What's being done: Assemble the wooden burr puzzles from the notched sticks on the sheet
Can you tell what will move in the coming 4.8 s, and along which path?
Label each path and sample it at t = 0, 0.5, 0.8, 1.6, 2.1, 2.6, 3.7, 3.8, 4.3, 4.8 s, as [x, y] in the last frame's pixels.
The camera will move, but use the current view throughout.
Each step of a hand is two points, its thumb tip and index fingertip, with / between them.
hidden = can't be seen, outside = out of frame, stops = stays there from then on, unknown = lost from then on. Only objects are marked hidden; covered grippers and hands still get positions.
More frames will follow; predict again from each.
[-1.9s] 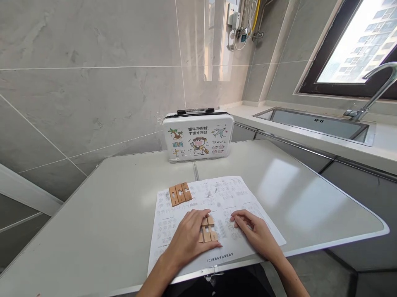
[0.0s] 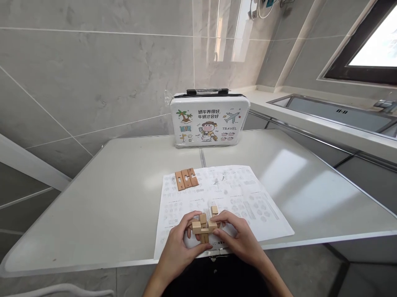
light wooden notched stick: [204, 229] [206, 234] [204, 231] [198, 223] [200, 229] [203, 233] [204, 235] [208, 229] [245, 174] [246, 169]
light wooden notched stick: [215, 212] [215, 212] [215, 212] [217, 224] [208, 226] [207, 230] [205, 239] [210, 229] [245, 172] [246, 169]
light wooden notched stick: [205, 227] [206, 228] [204, 225] [198, 218] [199, 220] [201, 226] [201, 235] [206, 226] [244, 173] [248, 169]
left hand: [211, 244]/[201, 215] [212, 253]/[205, 221] [211, 249]/[201, 217] [207, 236]/[194, 210] [208, 241]/[196, 214] [210, 247]/[203, 219] [209, 257]/[203, 221] [207, 250]/[197, 212] [202, 232]/[201, 221] [202, 232]/[202, 225]
right hand: [215, 227]/[211, 223] [215, 228]/[211, 224] [218, 222]/[214, 218] [218, 229]/[214, 223] [212, 231]/[212, 231] [213, 233]/[207, 232] [210, 232]/[217, 250] [215, 224]/[222, 243] [249, 173]/[255, 184] [252, 168]/[258, 180]

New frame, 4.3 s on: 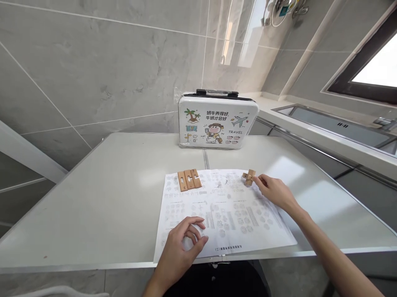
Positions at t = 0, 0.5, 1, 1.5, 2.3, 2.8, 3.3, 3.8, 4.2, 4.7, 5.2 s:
flat brown slotted wooden piece: [182, 181] [182, 181] [182, 181] [182, 181] [182, 181] [179, 180] [184, 188] [194, 197] [194, 197] [200, 202] [202, 195]
flat brown notched wooden piece marked 3: [196, 178] [196, 178] [196, 178] [196, 178] [196, 178] [195, 179] [202, 195] [206, 214] [204, 208] [211, 212] [213, 210]
left hand: [206, 235]/[205, 224] [207, 235]/[206, 228] [207, 233]/[208, 226] [207, 231]/[208, 227] [190, 187]/[186, 169] [184, 189]/[180, 167] [171, 181]/[188, 181] [177, 190]/[198, 190] [180, 193]/[199, 192] [193, 201]/[208, 191] [195, 197]/[213, 193]
right hand: [254, 178]/[259, 189] [256, 172]/[262, 185] [255, 172]/[261, 186] [242, 181]/[245, 189] [203, 187]/[198, 180] [198, 186]/[195, 181] [210, 213]/[201, 200] [216, 232]/[209, 223] [215, 211]/[207, 208] [215, 204]/[217, 216] [214, 200]/[214, 215]

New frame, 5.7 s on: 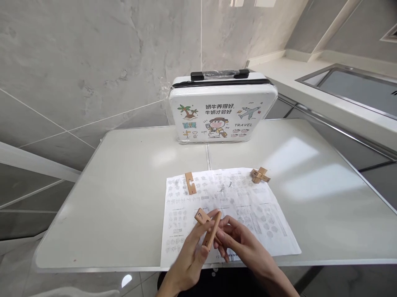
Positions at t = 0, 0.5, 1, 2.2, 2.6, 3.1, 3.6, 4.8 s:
flat brown slotted wooden piece: [213, 231] [214, 224] [215, 223] [223, 214] [221, 217] [219, 220] [218, 222] [218, 223]
flat brown notched wooden piece: [190, 183] [190, 183] [190, 183] [191, 183] [198, 194] [215, 219] stops
flat brown notched wooden piece marked 3: [209, 225] [209, 223] [209, 222] [219, 213] [215, 216] [211, 218] [216, 221] [216, 222]
left hand: [206, 248]/[215, 221] [203, 228]/[205, 206] [207, 227]/[211, 211] [197, 193]/[191, 170] [205, 209]/[192, 176] [220, 241]/[219, 199] [218, 245]/[225, 204] [219, 246]/[223, 207]
right hand: [219, 229]/[218, 235] [217, 228]/[214, 230] [216, 226]/[214, 232] [227, 218]/[223, 217] [226, 220]/[220, 218] [222, 223]/[216, 220] [222, 224]/[217, 222] [223, 226]/[221, 225]

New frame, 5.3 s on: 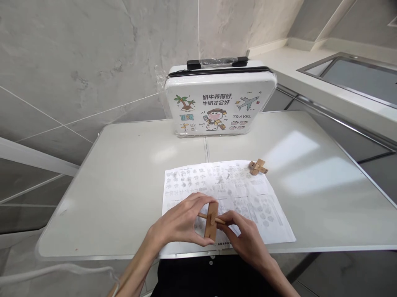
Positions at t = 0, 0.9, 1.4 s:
flat brown slotted wooden piece: [214, 220] [237, 183] [238, 164]
flat brown notched wooden piece: [212, 221] [236, 183] [238, 165]
flat brown notched wooden piece marked 3: [212, 219] [238, 182] [241, 162]
left hand: [210, 243]/[221, 204] [186, 201]/[186, 191] [182, 209]/[181, 194]
right hand: [218, 224]/[219, 226] [242, 188]/[248, 193] [243, 167]/[248, 171]

